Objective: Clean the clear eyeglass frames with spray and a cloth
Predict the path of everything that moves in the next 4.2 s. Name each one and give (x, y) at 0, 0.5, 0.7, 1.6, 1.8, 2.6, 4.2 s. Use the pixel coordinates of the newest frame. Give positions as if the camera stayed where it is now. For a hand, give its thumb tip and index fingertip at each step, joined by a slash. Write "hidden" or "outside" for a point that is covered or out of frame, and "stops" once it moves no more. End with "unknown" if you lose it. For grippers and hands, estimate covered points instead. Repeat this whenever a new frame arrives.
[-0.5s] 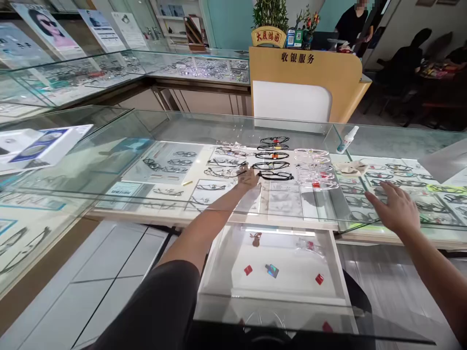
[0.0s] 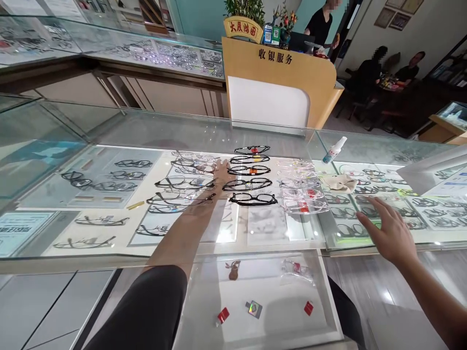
white shallow drawer: (257, 303) (257, 303) (257, 303) (257, 303) (257, 303) (257, 303) (264, 248)
glass display case door: (263, 316) (263, 316) (263, 316) (263, 316) (263, 316) (253, 317) (166, 258)

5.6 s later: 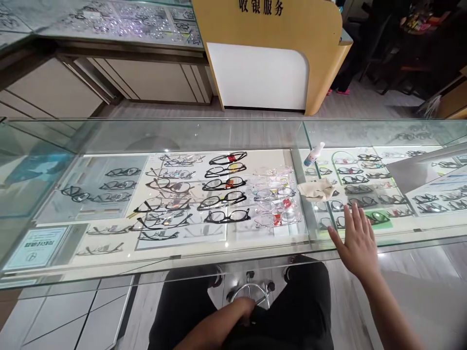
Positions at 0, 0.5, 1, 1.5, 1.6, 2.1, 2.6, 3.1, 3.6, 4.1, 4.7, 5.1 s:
clear eyeglass frames with red tag: (276, 218) (276, 218) (276, 218) (276, 218) (276, 218) (276, 218) (280, 225) (275, 185) (271, 182) (238, 177) (236, 177) (233, 161)
right hand: (329, 229)/(346, 205) (328, 228)/(345, 205) (329, 226)/(343, 207) (331, 223)/(344, 205) (331, 222)/(345, 205) (331, 222)/(345, 204) (357, 246)/(360, 237) (323, 258)/(326, 272) (311, 291)/(327, 305) (238, 205)/(247, 200) (237, 195)/(244, 198) (261, 172)/(263, 173)

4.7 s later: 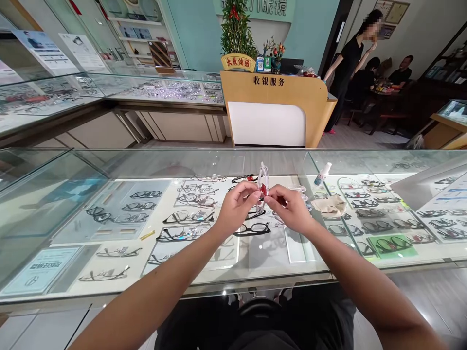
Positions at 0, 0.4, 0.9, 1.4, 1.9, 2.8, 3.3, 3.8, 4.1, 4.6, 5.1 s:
clear eyeglass frames with red tag: (263, 184) (260, 171) (265, 174) (260, 171) (243, 165) (349, 152) (365, 145) (370, 144) (359, 144) (295, 163) (272, 169)
small white spray bottle: (323, 174) (323, 174) (323, 174) (323, 174) (323, 174) (323, 174) (316, 164) (310, 153) (267, 163) (209, 195) (216, 190)
left hand: (263, 192)/(259, 193) (254, 182)/(253, 184) (259, 187)/(259, 188) (254, 184)/(254, 184) (241, 174)/(241, 177) (305, 165)/(302, 155) unknown
right hand: (264, 198)/(268, 204) (284, 179)/(284, 182) (274, 193)/(266, 183) (269, 194)/(269, 188) (266, 195)/(274, 198) (333, 159)/(334, 140) (347, 152)/(349, 137) (351, 152)/(352, 140) (338, 156)/(336, 143) (281, 182)/(276, 174) (264, 191)/(257, 186)

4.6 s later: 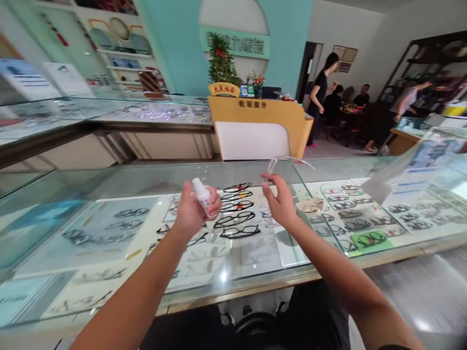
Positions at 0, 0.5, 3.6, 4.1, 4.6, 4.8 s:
clear eyeglass frames with red tag: (274, 168) (255, 174) (311, 154) (331, 151) stops
small white spray bottle: (204, 197) (211, 194) (147, 190) stops
beige cleaning cloth: (311, 205) (311, 205) (311, 205) (311, 205) (308, 201) (308, 194)
left hand: (189, 181)/(210, 204) (197, 175)/(216, 204) (171, 178)/(129, 162) (306, 200)/(307, 203) (319, 198)/(314, 195) (307, 184)/(304, 185)
right hand: (263, 184)/(260, 178) (250, 191)/(244, 189) (314, 154)/(304, 152) (335, 149)/(323, 146) (327, 152)/(317, 149) (328, 151)/(319, 148)

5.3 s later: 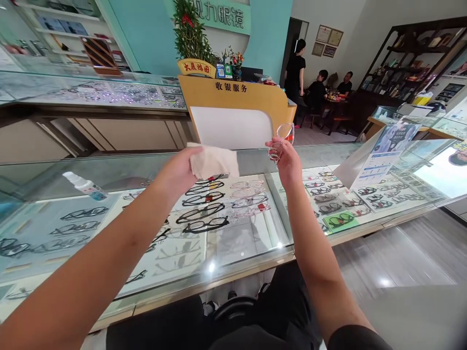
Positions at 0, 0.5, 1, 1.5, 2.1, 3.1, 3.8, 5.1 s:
clear eyeglass frames with red tag: (281, 142) (210, 170) (203, 177) (197, 183) (194, 183) (204, 195) (215, 185) (212, 164)
beige cleaning cloth: (215, 161) (182, 178) (188, 182) (191, 183) (191, 189) (197, 178) (206, 171) (197, 176)
left hand: (204, 149)/(208, 150) (174, 176)/(175, 168) (185, 181)/(183, 184) (176, 179)/(186, 189) (188, 181)/(195, 195) (193, 182)/(199, 179) (202, 174)/(206, 168) (180, 159)/(199, 166)
right hand: (280, 143)/(272, 141) (212, 177)/(202, 180) (203, 190)/(197, 194) (196, 197)/(189, 205) (194, 201)/(186, 211) (200, 188)/(195, 202) (206, 178)/(206, 192) (214, 168)/(205, 179)

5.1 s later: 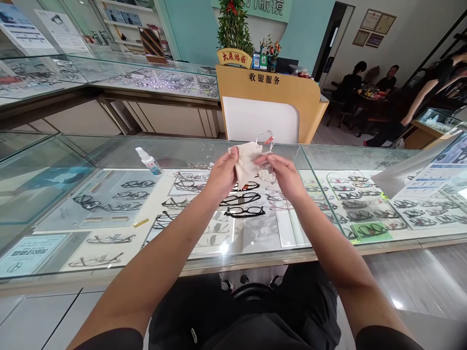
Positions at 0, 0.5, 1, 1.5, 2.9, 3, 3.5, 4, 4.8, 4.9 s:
clear eyeglass frames with red tag: (266, 153) (263, 152) (264, 154) (263, 155) (267, 154) (266, 154) (267, 153) (285, 149) (251, 177) (249, 177)
beige cleaning cloth: (247, 162) (256, 180) (260, 179) (257, 180) (259, 181) (257, 181) (256, 179) (253, 170) (226, 205) (225, 206)
left hand: (240, 145)/(248, 153) (258, 162)/(256, 177) (269, 176)/(265, 175) (264, 166)/(259, 176) (262, 169)/(262, 175) (263, 169)/(262, 173) (264, 167)/(262, 172) (247, 153)/(248, 169) (244, 178)/(236, 188) (246, 182)/(235, 191)
right hand: (267, 157)/(257, 166) (262, 159)/(251, 164) (263, 160)/(254, 161) (261, 160)/(249, 160) (262, 161)/(251, 161) (261, 161)/(250, 160) (262, 161)/(251, 160) (287, 149)/(275, 150) (263, 184)/(246, 182) (262, 185)/(245, 183)

